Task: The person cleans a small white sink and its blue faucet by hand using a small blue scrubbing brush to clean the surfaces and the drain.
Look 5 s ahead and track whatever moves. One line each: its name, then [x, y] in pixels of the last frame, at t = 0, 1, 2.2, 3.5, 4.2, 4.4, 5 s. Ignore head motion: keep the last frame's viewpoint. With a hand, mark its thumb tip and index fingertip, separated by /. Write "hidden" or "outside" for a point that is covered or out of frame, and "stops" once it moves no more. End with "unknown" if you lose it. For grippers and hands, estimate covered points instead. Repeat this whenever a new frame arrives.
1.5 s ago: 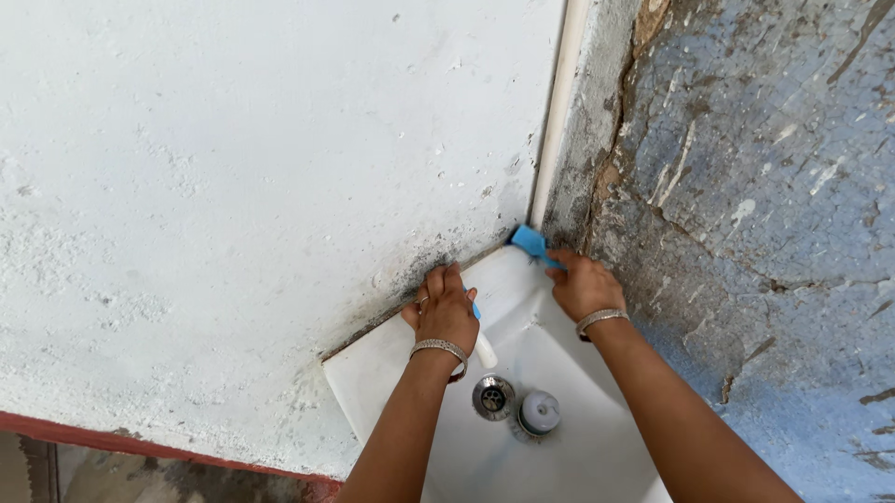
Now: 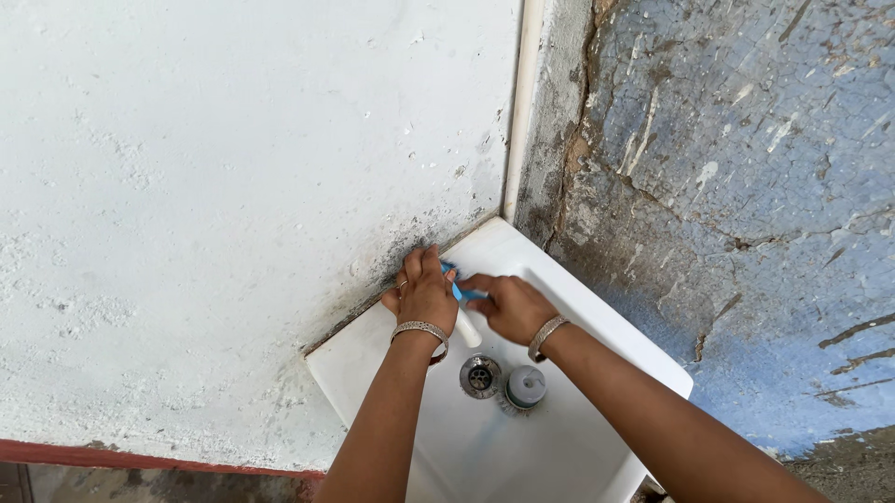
small blue scrubbing brush: [466, 292] [484, 252] [513, 278] [516, 232] [498, 241] [496, 239] [463, 289]
right hand: [481, 291]/[471, 274] [498, 273]/[492, 254] [521, 312]/[518, 291] [526, 253]/[521, 237] [508, 260]/[501, 245] [506, 261]/[502, 245] [479, 294]/[467, 279]

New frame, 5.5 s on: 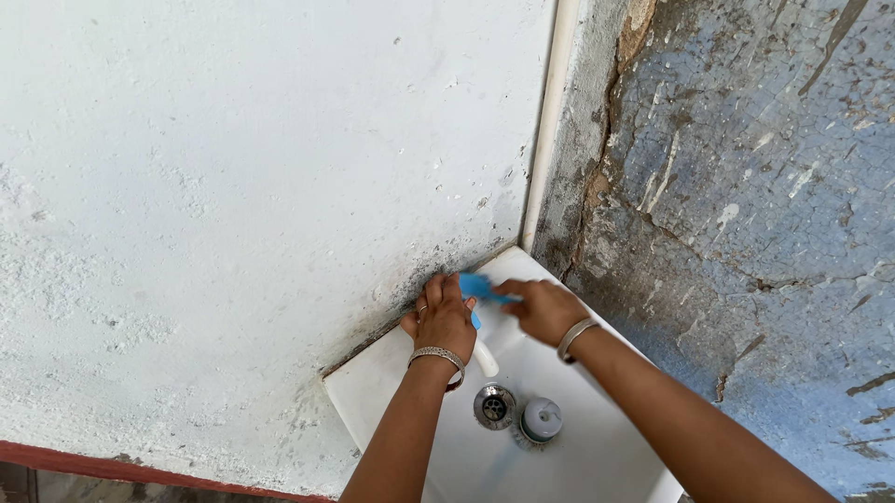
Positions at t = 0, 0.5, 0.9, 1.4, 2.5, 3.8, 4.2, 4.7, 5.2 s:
small blue scrubbing brush: [489, 292] [513, 272] [494, 286] [520, 274] [372, 367] [424, 317] [366, 359] [409, 324] [439, 297]
left hand: [469, 304]/[454, 276] [469, 303]/[454, 277] [469, 304]/[454, 278] [469, 301]/[454, 277] [382, 381]/[386, 403] [418, 328]/[415, 328] [357, 377]/[352, 375] [402, 330]/[400, 329] [434, 301]/[433, 303]
right hand: [506, 312]/[494, 296] [527, 290]/[520, 274] [512, 304]/[504, 286] [528, 291]/[526, 275] [398, 424]/[388, 409] [461, 336]/[473, 284] [461, 335]/[474, 282] [466, 339]/[474, 282] [469, 352]/[473, 283]

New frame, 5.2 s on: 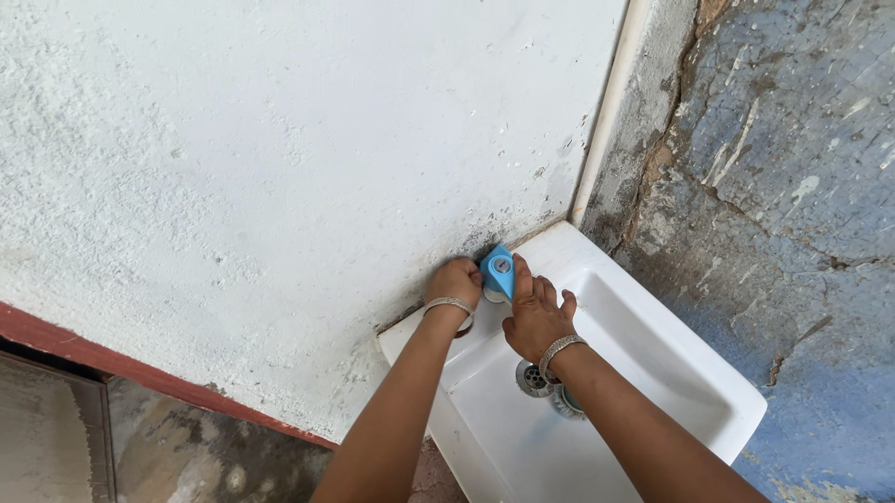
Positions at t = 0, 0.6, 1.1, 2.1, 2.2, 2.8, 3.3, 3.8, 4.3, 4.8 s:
small blue scrubbing brush: [482, 270] [432, 315] [463, 283] [466, 280] [462, 285] [477, 281] [471, 274] [459, 282] [486, 264] [482, 268]
left hand: [477, 273]/[475, 275] [428, 336]/[420, 307] [438, 310]/[458, 282] [447, 309]/[452, 277] [448, 313]/[436, 274] [469, 303]/[488, 301] [447, 295]/[471, 281] [440, 285]/[459, 285] [465, 279]/[480, 276] [460, 291]/[487, 268]

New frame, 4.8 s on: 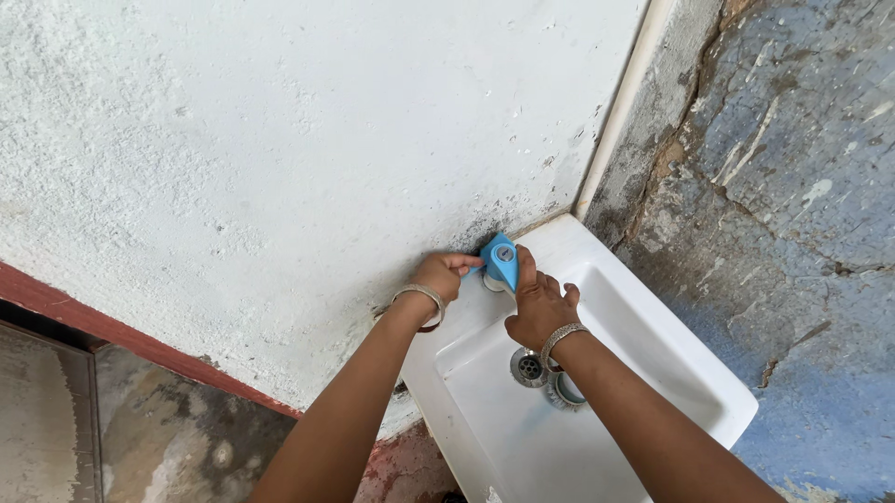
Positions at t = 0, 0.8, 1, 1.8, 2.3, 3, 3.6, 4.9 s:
small blue scrubbing brush: [484, 257] [461, 272] [473, 263] [447, 278] [473, 268] [463, 268] [460, 278] [377, 321]
left hand: [460, 279]/[489, 257] [435, 290]/[460, 277] [445, 288]/[467, 276] [430, 287]/[445, 283] [455, 282]/[471, 273] [444, 289]/[466, 276] [436, 299]/[459, 284] [346, 346]/[372, 336]

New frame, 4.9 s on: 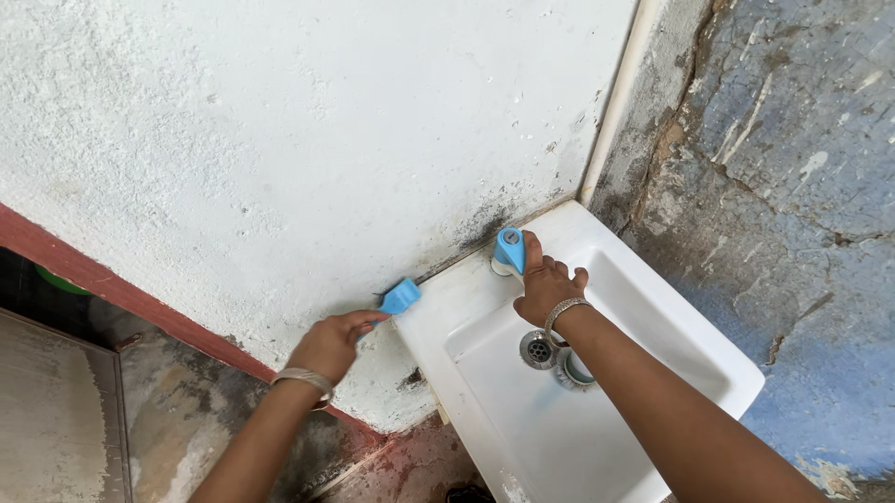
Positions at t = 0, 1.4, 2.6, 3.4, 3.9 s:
small blue scrubbing brush: [387, 307] [421, 290] [459, 279] [468, 259] [429, 254]
left hand: [359, 331]/[383, 321] [401, 296]/[419, 298] [435, 276]/[450, 286] [456, 258]/[462, 259] [405, 252]/[412, 261]

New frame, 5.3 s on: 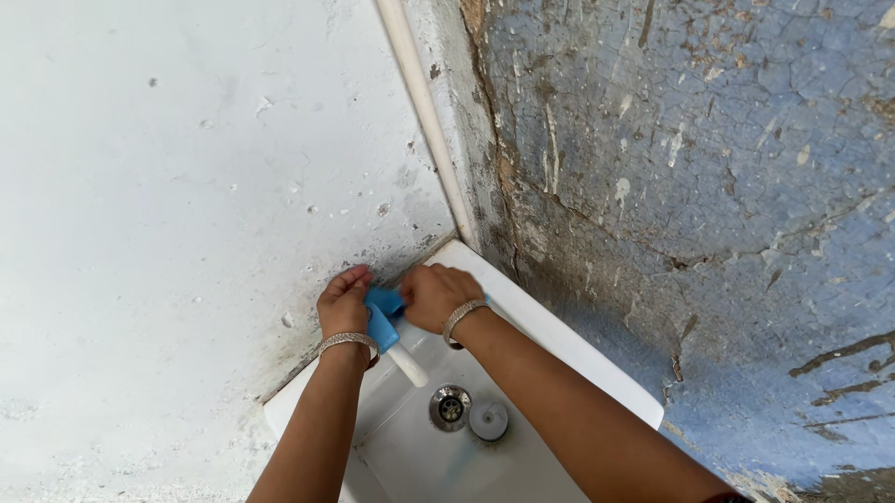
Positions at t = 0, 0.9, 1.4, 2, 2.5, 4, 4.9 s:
small blue scrubbing brush: [393, 300] [389, 298] [431, 282] [394, 294] [411, 283] [397, 297] [410, 282]
right hand: [425, 301]/[423, 293] [407, 299]/[399, 293] [428, 272]/[425, 275] [405, 296]/[403, 290] [421, 276]/[417, 273] [413, 302]/[408, 295] [411, 301]/[396, 297]

